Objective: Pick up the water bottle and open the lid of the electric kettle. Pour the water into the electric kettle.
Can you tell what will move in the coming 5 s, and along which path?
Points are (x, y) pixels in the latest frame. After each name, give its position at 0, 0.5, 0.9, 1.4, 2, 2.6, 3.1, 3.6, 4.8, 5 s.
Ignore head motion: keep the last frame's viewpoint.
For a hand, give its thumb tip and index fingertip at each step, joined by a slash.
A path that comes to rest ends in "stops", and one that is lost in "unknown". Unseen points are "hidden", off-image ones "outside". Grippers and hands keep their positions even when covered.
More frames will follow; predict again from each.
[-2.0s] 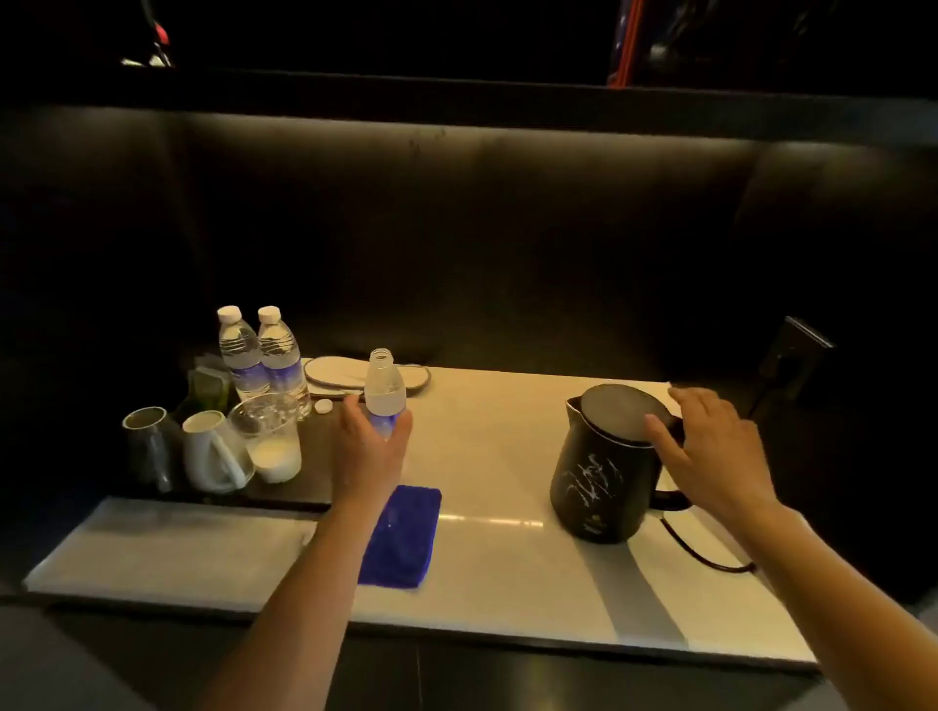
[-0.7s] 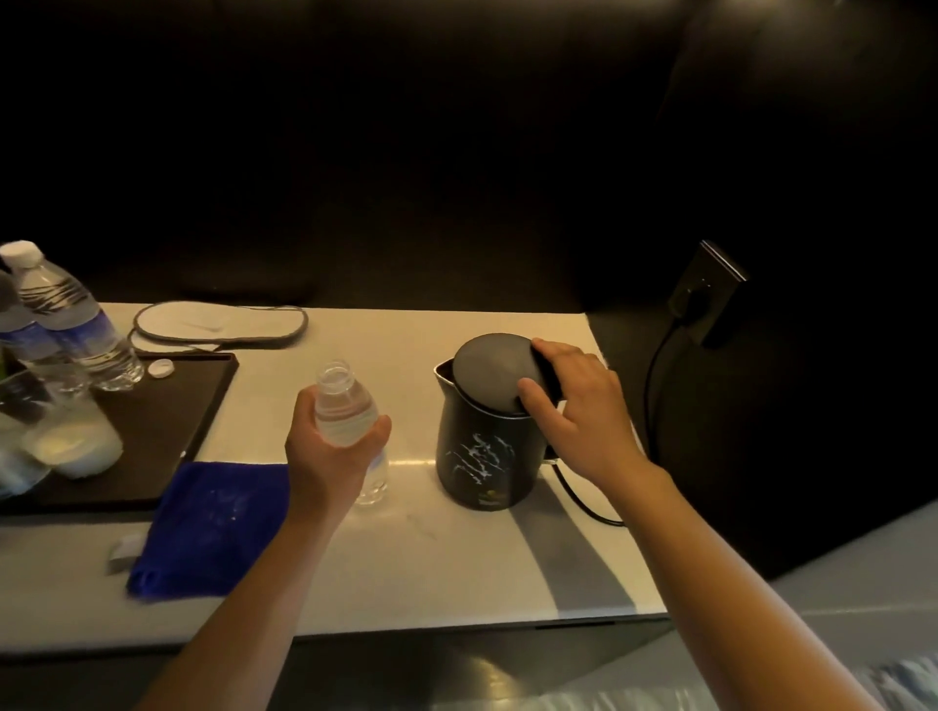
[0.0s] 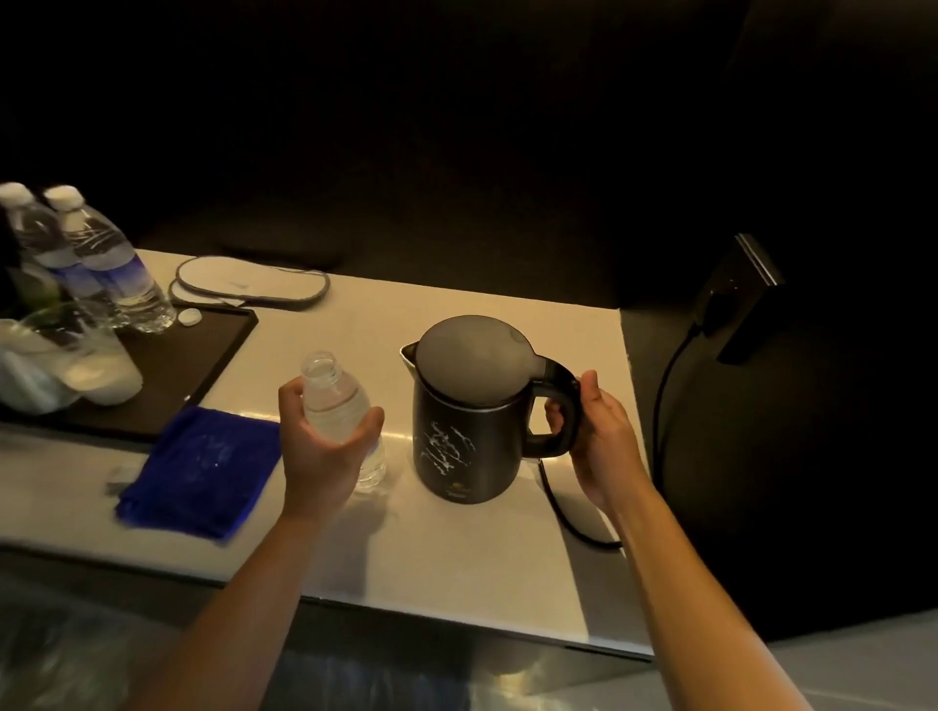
uncapped clear water bottle: (342, 421) (342, 419) (343, 403) (347, 345) (345, 333) (351, 325) (352, 323) (350, 324) (312, 329) (296, 337)
black electric kettle lid: (473, 359) (500, 332) (527, 326) (557, 318) (553, 318) stops
left hand: (380, 414)/(322, 376) (383, 411)/(318, 383) (383, 400)/(330, 362) (387, 365)/(385, 306) (381, 369)/(414, 308) (381, 362)/(415, 299) (380, 361)/(418, 300) (378, 359)/(417, 295) (342, 325)/(316, 294) (326, 327)/(286, 300)
right hand: (586, 373)/(549, 400) (500, 387)/(535, 321) (526, 362)/(542, 321) (542, 360)/(538, 339) (547, 363)/(544, 332) (548, 361)/(544, 329) (547, 361)/(546, 330) (546, 361)/(544, 331) (545, 358)/(546, 334) (546, 369)/(531, 332)

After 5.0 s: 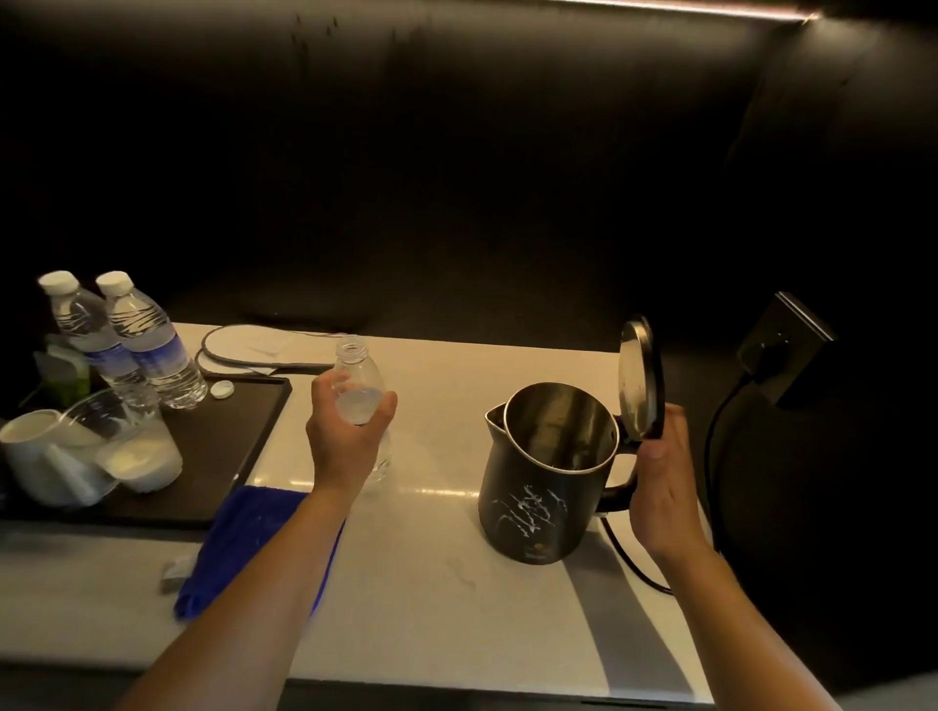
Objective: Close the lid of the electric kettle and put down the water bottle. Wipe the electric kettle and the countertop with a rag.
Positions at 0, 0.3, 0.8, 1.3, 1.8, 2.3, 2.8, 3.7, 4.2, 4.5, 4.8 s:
black electric kettle lid: (639, 378) (641, 379) (632, 379) (559, 404) (557, 420) stops
blue rag: (242, 540) (242, 540) (242, 540) (242, 540) (242, 540) (265, 554) (256, 571) (513, 495) (535, 459) (501, 468) (522, 452)
left hand: (392, 394)/(348, 369) (381, 397)/(335, 372) (480, 395)/(461, 375) (517, 351)/(522, 388) (496, 391)/(513, 397) (344, 512)/(295, 484) (304, 523)/(313, 547) (496, 479)/(476, 441) (528, 439)/(498, 401) (487, 425)/(529, 435) (525, 449)/(499, 412)
right hand: (641, 428)/(625, 395) (639, 434)/(623, 395) (653, 398)/(624, 368) (580, 426)/(589, 370) (571, 435)/(587, 379) (579, 429)/(579, 392) stops

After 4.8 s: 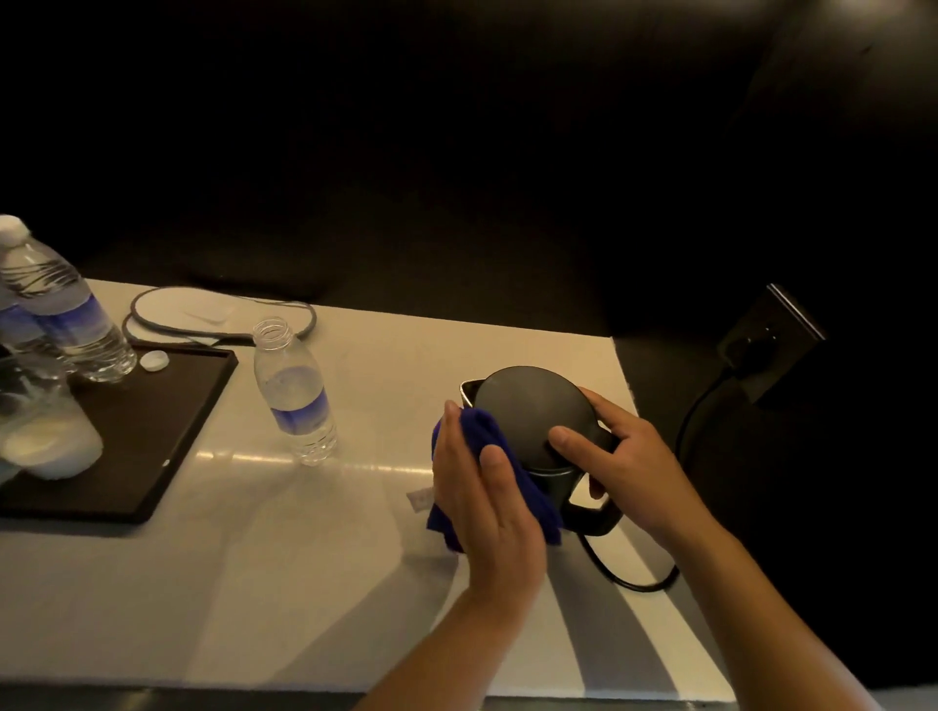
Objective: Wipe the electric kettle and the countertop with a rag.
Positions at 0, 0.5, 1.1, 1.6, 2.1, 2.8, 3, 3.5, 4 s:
blue rag: (490, 472) (445, 458) (471, 404) (495, 407) (459, 460) (500, 564) (505, 582) (174, 620) (141, 585)
left hand: (492, 449)/(466, 403) (480, 397)/(509, 409) (502, 363)/(522, 377) (520, 373)/(545, 356) (494, 397)/(513, 422) (455, 496)/(458, 468) (449, 511)/(457, 486) (148, 515)/(189, 515) (276, 530)/(253, 478)
right hand: (552, 429)/(558, 385) (554, 427)/(555, 382) (553, 424)/(568, 419) (555, 423)/(571, 417) (559, 424)/(572, 420) (562, 433)/(578, 435) (564, 432)/(577, 436) (559, 426)/(570, 431) (585, 444)/(609, 429)

